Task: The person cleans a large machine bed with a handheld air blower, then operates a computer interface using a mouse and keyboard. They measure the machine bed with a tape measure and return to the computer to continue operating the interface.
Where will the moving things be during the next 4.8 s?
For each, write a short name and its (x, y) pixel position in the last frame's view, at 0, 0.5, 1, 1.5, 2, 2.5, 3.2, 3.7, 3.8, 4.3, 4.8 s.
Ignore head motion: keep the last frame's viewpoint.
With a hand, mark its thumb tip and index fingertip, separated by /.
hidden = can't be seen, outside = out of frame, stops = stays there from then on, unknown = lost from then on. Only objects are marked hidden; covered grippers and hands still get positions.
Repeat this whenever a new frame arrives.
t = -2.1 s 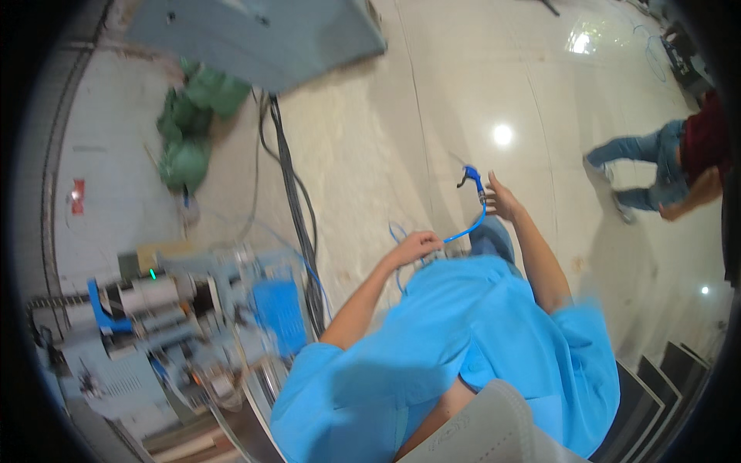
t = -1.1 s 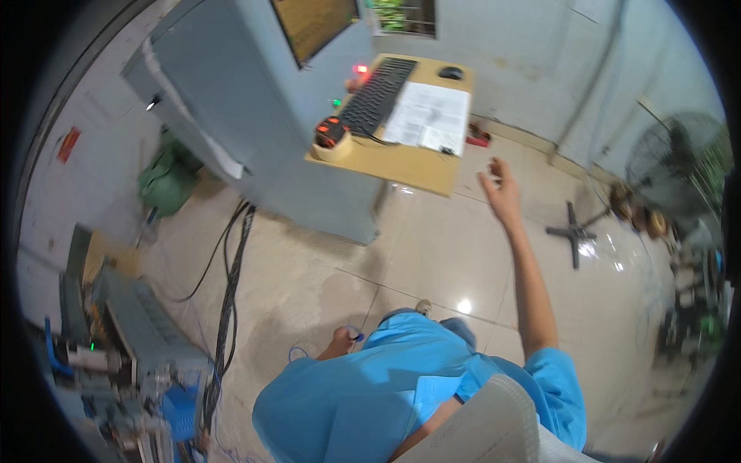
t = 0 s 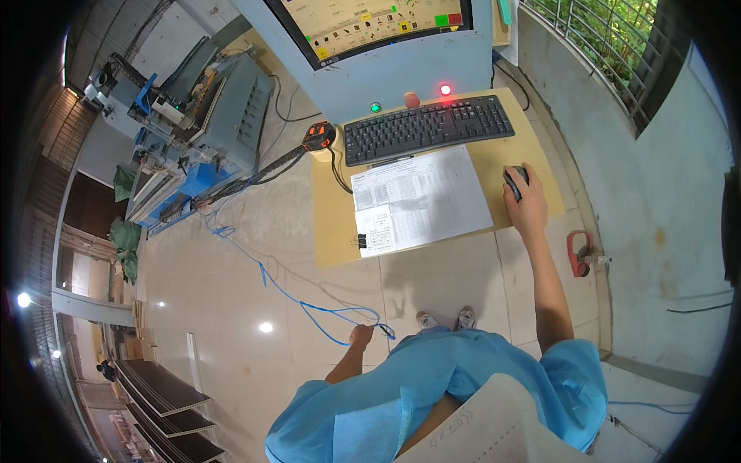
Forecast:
blue air blow gun with hose: (387, 331) (412, 304) (381, 312) (410, 326) (389, 315) (399, 323) (398, 322) (398, 321) (401, 325) (398, 320) (397, 316)
left hand: (373, 326)/(369, 334) (383, 330)/(377, 334) (379, 330)/(373, 332) (382, 341)/(376, 342) stops
right hand: (510, 189)/(510, 170) (514, 185)/(514, 167) (516, 182)/(517, 165) (516, 182)/(517, 164) (520, 177)/(519, 160) (517, 181)/(517, 161) (516, 183)/(519, 164) unknown

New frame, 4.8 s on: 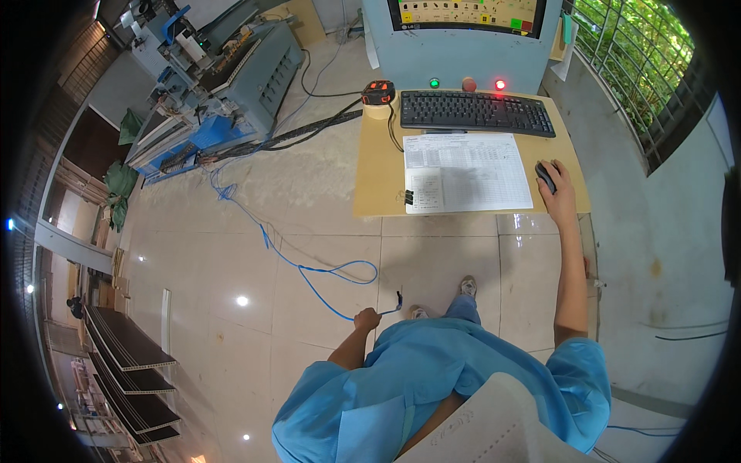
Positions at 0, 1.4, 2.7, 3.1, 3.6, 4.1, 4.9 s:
blue air blow gun with hose: (399, 300) (399, 301) (398, 306) (398, 312) (399, 301) (394, 316) (406, 295)
left hand: (382, 316)/(373, 316) (376, 324)/(367, 325) (382, 324)/(377, 324) (374, 325)/(367, 324) (380, 329)/(371, 331) (380, 326)/(367, 328) (382, 319)/(374, 319)
right hand: (542, 181)/(545, 162) (552, 337)/(547, 255) unknown

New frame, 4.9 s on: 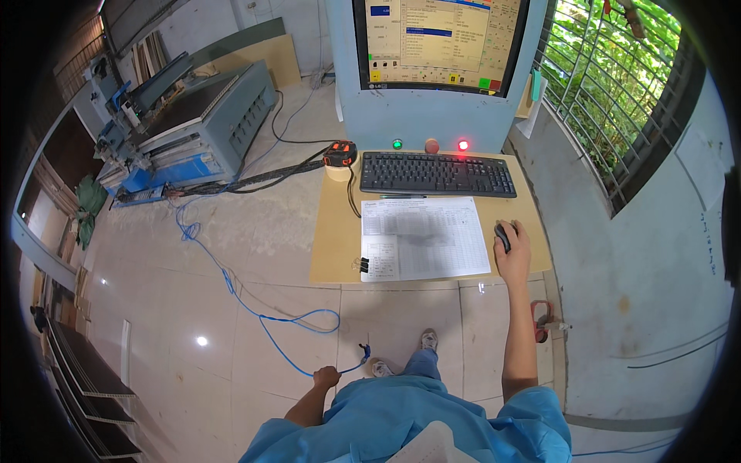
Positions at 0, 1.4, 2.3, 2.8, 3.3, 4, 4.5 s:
blue air blow gun with hose: (366, 351) (363, 365) (369, 353) (362, 361) (367, 351) (366, 356) (377, 326)
left hand: (342, 374)/(333, 374) (341, 379)/(334, 377) (345, 372)/(337, 371) (343, 373)/(337, 372) (345, 369)/(339, 369) (344, 368)/(337, 369) (349, 353)/(343, 355)
right hand: (500, 239)/(503, 223) (503, 238)/(513, 220) (503, 234)/(507, 220) (505, 234)/(510, 220) (505, 232)/(510, 218) (514, 175)/(512, 167) (513, 185)/(507, 175)

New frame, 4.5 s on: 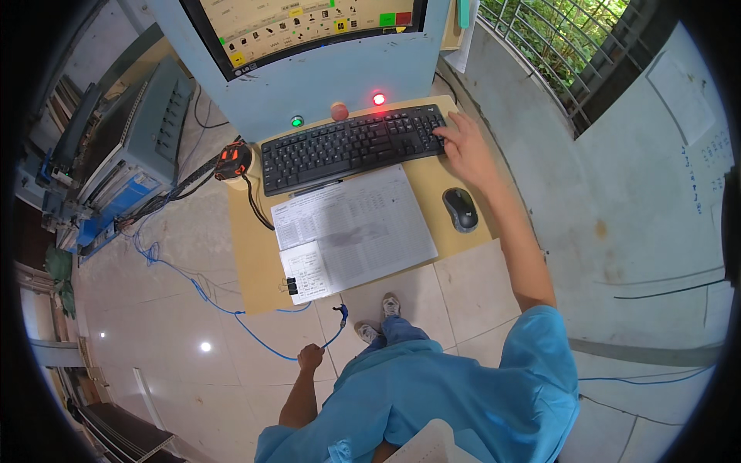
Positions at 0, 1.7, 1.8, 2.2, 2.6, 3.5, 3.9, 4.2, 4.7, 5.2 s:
blue air blow gun with hose: (343, 311) (324, 338) (324, 337) (333, 338) (337, 346) (341, 338) (341, 352) stops
black computer mouse: (460, 208) (457, 203) (457, 204) (456, 202) (458, 202) (463, 201) stops
left hand: (324, 348)/(319, 350) (327, 353)/(328, 360) (327, 354)/(328, 361) (331, 359)/(334, 363) (331, 368)/(330, 368) stops
right hand: (451, 143)/(441, 131) (455, 206)/(466, 180) (455, 206)/(465, 181) (453, 204)/(460, 181) (453, 204)/(459, 185) (458, 202)/(462, 184) (461, 196)/(465, 178) stops

